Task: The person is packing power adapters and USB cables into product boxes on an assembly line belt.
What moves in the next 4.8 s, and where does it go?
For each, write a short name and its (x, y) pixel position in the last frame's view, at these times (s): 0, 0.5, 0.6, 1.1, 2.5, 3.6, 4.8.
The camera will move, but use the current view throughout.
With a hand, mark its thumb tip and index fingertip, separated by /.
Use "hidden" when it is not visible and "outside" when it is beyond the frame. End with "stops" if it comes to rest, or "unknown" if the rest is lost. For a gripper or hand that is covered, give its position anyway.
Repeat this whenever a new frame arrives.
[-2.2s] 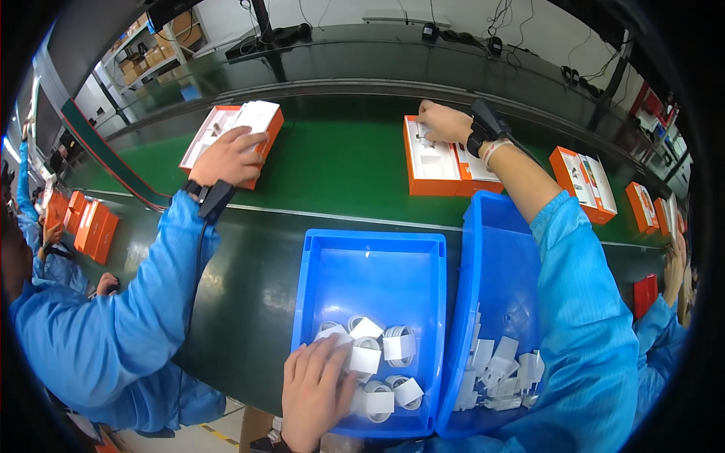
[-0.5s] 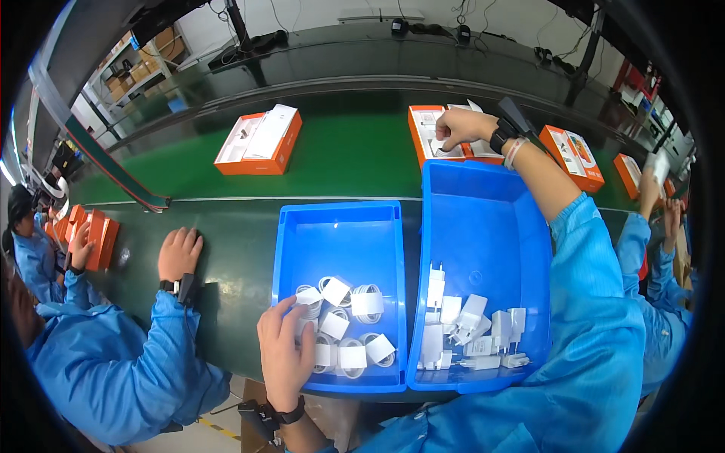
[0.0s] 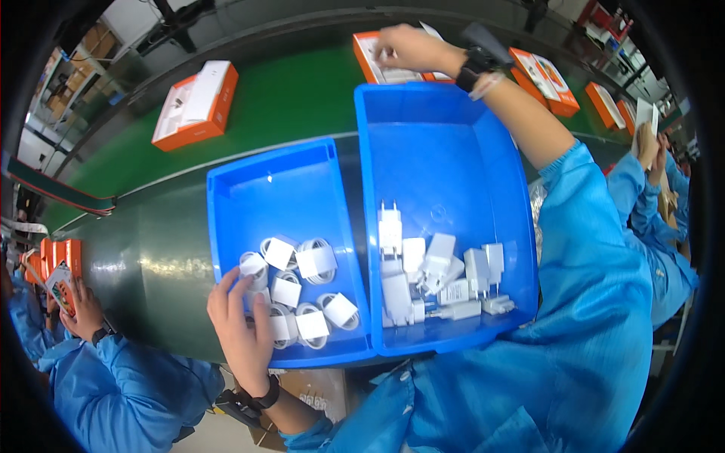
white power adapter: (438, 256) (437, 253) (429, 226) (411, 186) (222, 62) (261, 66) hidden
coiled white USB cable: (278, 253) (278, 253) (278, 253) (278, 253) (278, 253) (278, 253) (286, 77)
left hand: (257, 300)/(247, 282) (256, 301)/(247, 283) (257, 303)/(248, 284) (260, 302)/(249, 284) (278, 306)/(262, 285) (277, 313)/(260, 286) (260, 307)/(248, 288)
right hand: (384, 70)/(382, 65) (439, 271)/(430, 240) (435, 246)/(421, 216) (423, 192)/(421, 170) (229, 55)/(224, 43) (259, 65)/(259, 63) (289, 79)/(289, 68)

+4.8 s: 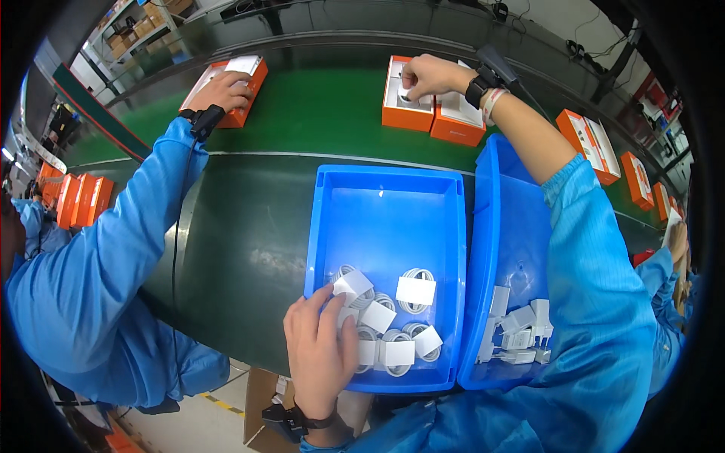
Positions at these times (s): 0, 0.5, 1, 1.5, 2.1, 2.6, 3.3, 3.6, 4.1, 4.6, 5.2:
white power adapter: (519, 319) (519, 319) (519, 319) (519, 319) (520, 269) (511, 219) (489, 225) (481, 123) (308, 56) (321, 64) (327, 66)
coiled white USB cable: (406, 93) (416, 99) (446, 103) (483, 111) (483, 111) (483, 111) (483, 111) hidden hidden hidden hidden
left hand: (345, 321)/(339, 298) (345, 323)/(339, 299) (338, 317)/(334, 296) (337, 320)/(334, 299) (344, 319)/(339, 298) (346, 322)/(342, 303) (349, 327)/(338, 301) (361, 330)/(353, 307) (369, 332)/(358, 302) (372, 340)/(360, 301) (366, 332)/(359, 301)
right hand: (410, 96)/(410, 85) (421, 109)/(419, 99) (416, 129)/(421, 125) (493, 179)/(495, 171) (533, 288)/(520, 269) (521, 226)/(516, 205) (527, 253)/(519, 213) (524, 141)/(490, 81) (309, 62)/(315, 49) (321, 63)/(323, 55) (330, 58)/(334, 50)

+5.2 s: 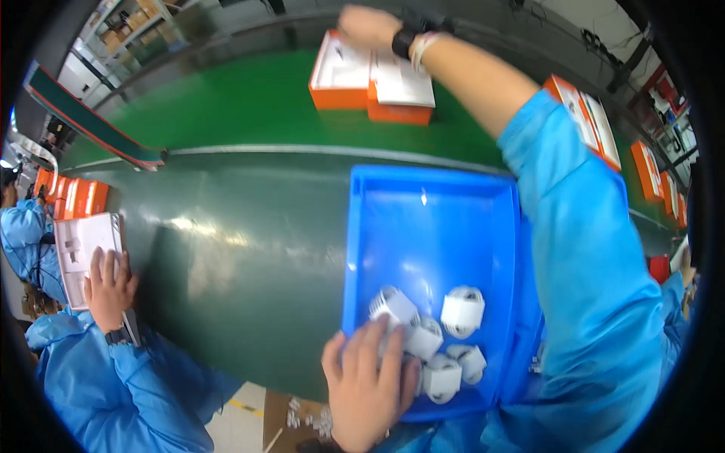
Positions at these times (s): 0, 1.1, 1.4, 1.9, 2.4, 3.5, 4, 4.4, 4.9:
white power adapter: (346, 48) (392, 45) (392, 45) (392, 45) (392, 45) (392, 45) (392, 45) (392, 45) hidden
white power adapter: (573, 323) (573, 323) (573, 323) (575, 324) (577, 325) hidden (559, 251) (580, 193) (290, 52)
coiled white USB cable: (393, 308) (387, 202) (392, 76) (415, 80) (488, 94) (488, 94) (488, 94) (488, 94) hidden
coiled white USB cable: (462, 311) (462, 311) (462, 311) (462, 311) (462, 311) (462, 311) (449, 306) (443, 309) (413, 393)
left hand: (410, 355)/(404, 323) (367, 356)/(367, 342) (371, 354)/(371, 340) (371, 352)/(372, 338) (368, 335)/(367, 328) (401, 437)/(403, 435) (454, 321)/(453, 283) (446, 303)/(436, 280) (421, 398)/(404, 371)
right hand: (356, 37)/(360, 28) (408, 211)/(383, 170) (405, 77)/(396, 59) (423, 84)/(415, 72) (575, 322)/(573, 292) (557, 239)/(557, 226) (552, 267)/(544, 239) (574, 211)/(564, 179) (293, 55)/(302, 42)

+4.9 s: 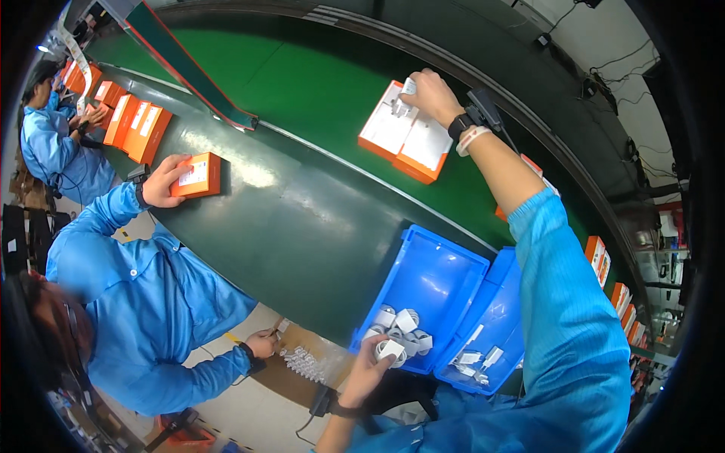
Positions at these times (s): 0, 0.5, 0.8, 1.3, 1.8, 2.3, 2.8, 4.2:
white power adapter: (406, 94) (409, 112) (409, 117) (411, 130) hidden hidden hidden hidden
coiled white USB cable: (391, 352) (378, 344) (373, 298) (384, 274) (444, 156) (454, 138) hidden hidden
left hand: (394, 356)/(390, 338) (382, 349)/(369, 328) (375, 302)/(360, 281) (383, 284)/(359, 254) (333, 375)/(327, 371) (361, 363)/(355, 358) (325, 367)/(311, 366) (293, 346)/(287, 343)
right hand: (406, 96)/(415, 85) (407, 108)/(413, 100) (390, 136)/(382, 126) (403, 278)/(386, 260) (437, 157)/(440, 141) (444, 139)/(445, 126) unknown

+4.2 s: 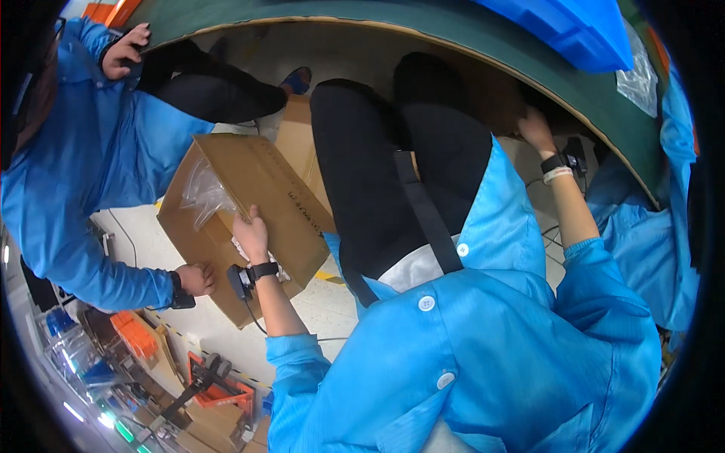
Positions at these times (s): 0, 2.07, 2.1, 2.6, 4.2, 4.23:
open cardboard box with small white parts: (244, 221) (280, 184) (289, 182) hidden hidden hidden
left hand: (254, 206)/(248, 206) (318, 224)/(317, 222) (320, 211)/(319, 209) (472, 217)/(468, 215) (492, 423)/(491, 417) (488, 426)/(487, 420)
right hand: (515, 115)/(512, 102) (535, 190)/(536, 184) (535, 192)/(536, 186) (502, 223)/(507, 218) (417, 422)/(413, 412) (418, 427)/(414, 419)

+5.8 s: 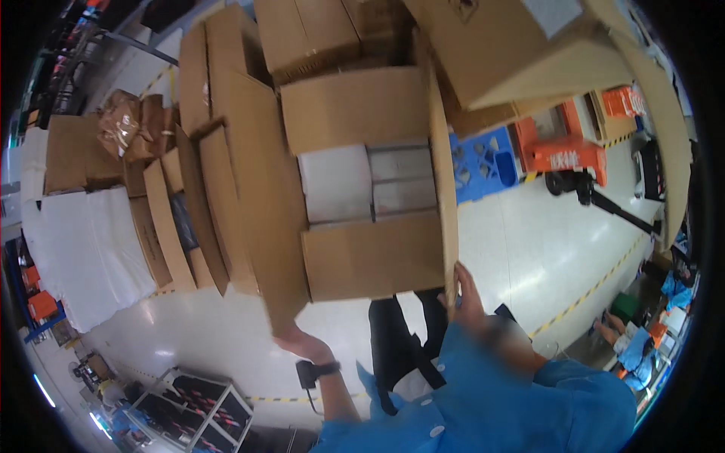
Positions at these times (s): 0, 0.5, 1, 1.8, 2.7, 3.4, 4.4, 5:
large cardboard carton of white packs: (362, 187) (371, 180) (361, 185) (342, 205) (344, 188) (267, 209) (277, 191) (303, 164)
worn taped cardboard carton: (428, 388) (428, 388) (428, 388) (428, 388) (428, 388) (428, 388) (428, 388) (386, 181)
left hand: (278, 333)/(275, 312) (376, 295)/(357, 272) (383, 292)/(371, 270) (342, 311)/(350, 307) (303, 271)/(310, 265) (252, 305)/(258, 302) (244, 317)/(249, 313) (353, 262)/(318, 233)
right hand: (441, 299)/(455, 265) (437, 291)/(428, 257) (463, 275)/(445, 238) (505, 237)/(512, 242) (455, 221)/(456, 216) (312, 269)/(336, 239) (315, 253)/(331, 219) (408, 205)/(404, 192)

